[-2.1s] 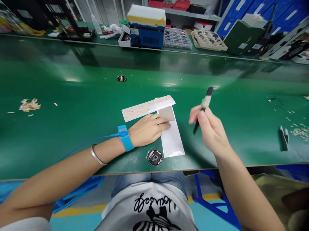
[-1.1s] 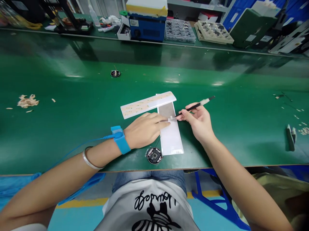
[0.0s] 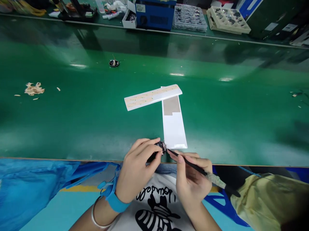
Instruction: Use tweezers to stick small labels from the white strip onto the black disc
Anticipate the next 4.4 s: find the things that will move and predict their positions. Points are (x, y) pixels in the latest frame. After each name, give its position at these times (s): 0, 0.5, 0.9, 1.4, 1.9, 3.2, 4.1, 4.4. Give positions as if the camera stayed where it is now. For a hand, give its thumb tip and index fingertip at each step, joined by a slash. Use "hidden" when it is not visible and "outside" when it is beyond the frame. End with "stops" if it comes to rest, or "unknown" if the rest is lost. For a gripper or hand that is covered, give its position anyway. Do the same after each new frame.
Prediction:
black tweezers with taped handle: (203, 172) (197, 175) (194, 177) (194, 179) (194, 179) (191, 182) (208, 174) (208, 172)
left hand: (158, 152)/(163, 154) (156, 151)/(159, 154) (156, 151)/(160, 153) (155, 150)/(159, 153) (155, 150)/(159, 153) (160, 154)/(165, 151) (165, 155)/(169, 152) (161, 154)/(166, 155)
right hand: (178, 160)/(185, 160) (174, 159)/(180, 161) (173, 160)/(178, 161) (173, 159)/(180, 162) (172, 160)/(178, 162) (170, 162)/(174, 162) (184, 159)/(192, 160) (183, 159)/(192, 159)

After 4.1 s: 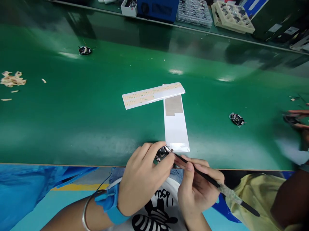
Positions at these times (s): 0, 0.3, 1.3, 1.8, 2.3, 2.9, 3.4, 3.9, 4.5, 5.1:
black tweezers with taped handle: (214, 183) (215, 181) (204, 181) (201, 184) (203, 180) (208, 186) (215, 181) (174, 75) (185, 73) (205, 161)
left hand: (167, 160)/(171, 157) (163, 158)/(168, 160) (156, 156)/(159, 159) (160, 160)/(164, 154) (157, 162)/(163, 153) (160, 158)/(164, 151) (161, 159)/(167, 148) (144, 122)/(144, 106) (142, 123)/(143, 106) (160, 156)/(161, 140)
right hand: (187, 164)/(197, 167) (186, 165)/(197, 167) (177, 163)/(184, 164) (174, 165)/(181, 166) (175, 163)/(184, 162) (180, 162)/(191, 164) (187, 160)/(199, 160) (156, 83)/(165, 79) (171, 74)/(179, 74) (178, 153)/(186, 154)

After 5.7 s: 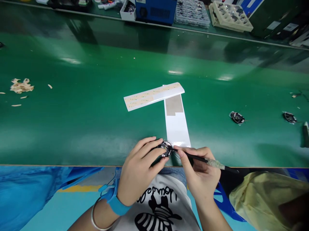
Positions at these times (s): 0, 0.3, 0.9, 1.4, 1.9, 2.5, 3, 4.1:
black tweezers with taped handle: (205, 160) (205, 160) (205, 158) (206, 159) (226, 143) (246, 126) (204, 136) (210, 105)
black disc: (165, 149) (165, 149) (165, 149) (165, 149) (154, 77) (136, 56) stops
black disc: (237, 117) (237, 117) (237, 117) (237, 117) (237, 117) (228, 122) (163, 153) hidden
left hand: (165, 156)/(167, 153) (164, 158)/(168, 149) (165, 157)/(169, 150) (163, 155)/(161, 150) (153, 86)/(142, 73) (130, 67)/(131, 54) (158, 147)/(166, 132) (176, 135)/(177, 124)

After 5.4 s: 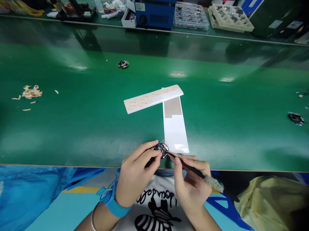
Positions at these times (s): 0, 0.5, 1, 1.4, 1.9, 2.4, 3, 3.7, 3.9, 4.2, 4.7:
black tweezers with taped handle: (202, 176) (200, 174) (197, 181) (197, 183) (198, 182) (225, 137) (167, 83) (184, 83) (173, 81) (168, 82) (168, 83)
left hand: (157, 154)/(162, 154) (156, 154)/(160, 156) (161, 157)/(165, 152) (161, 159)/(164, 152) (158, 157)/(166, 148) (153, 141)/(154, 121) (149, 126)/(147, 111) stops
right hand: (176, 161)/(180, 159) (176, 160)/(180, 159) (172, 163)/(178, 163) (173, 162)/(177, 164) (174, 161)/(178, 162) (186, 128)/(194, 124) (154, 90)/(162, 86) (168, 87)/(175, 84) (159, 89)/(167, 84) (153, 89)/(162, 85) (154, 89)/(162, 85)

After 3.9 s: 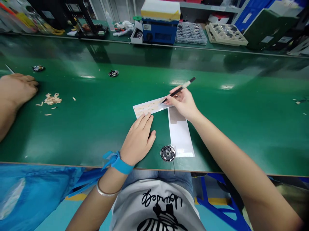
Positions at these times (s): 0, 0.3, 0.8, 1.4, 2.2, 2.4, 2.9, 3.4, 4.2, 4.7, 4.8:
black tweezers with taped handle: (178, 90) (174, 91) (174, 91) (180, 88) (209, 163) (208, 163) (208, 165) (207, 165) stops
left hand: (155, 131)/(154, 117) (154, 131)/(154, 117) (154, 131)/(154, 117) (154, 131)/(154, 116) (169, 160)/(169, 144) (169, 160)/(168, 149) (170, 160)/(165, 157) (171, 161)/(172, 154) (170, 160)/(167, 157) stops
right hand: (166, 97)/(172, 93) (160, 97)/(168, 94) (161, 97)/(168, 94) (170, 90)/(177, 88) (184, 156)/(191, 157) (184, 157)/(191, 158) (183, 158)/(191, 158) (183, 158)/(189, 158) (183, 160)/(189, 159) stops

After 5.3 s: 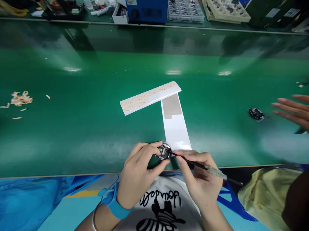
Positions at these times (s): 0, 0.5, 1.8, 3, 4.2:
black tweezers with taped handle: (206, 168) (206, 169) (205, 171) (203, 190) (202, 194)
left hand: (165, 160)/(160, 158) (165, 160)/(160, 159) (164, 159)/(159, 158) (161, 151)/(165, 152) (159, 150)/(157, 156)
right hand: (178, 161)/(184, 160) (178, 161)/(184, 160) (178, 162)/(183, 163) (179, 175)/(178, 170) (184, 171)/(178, 172)

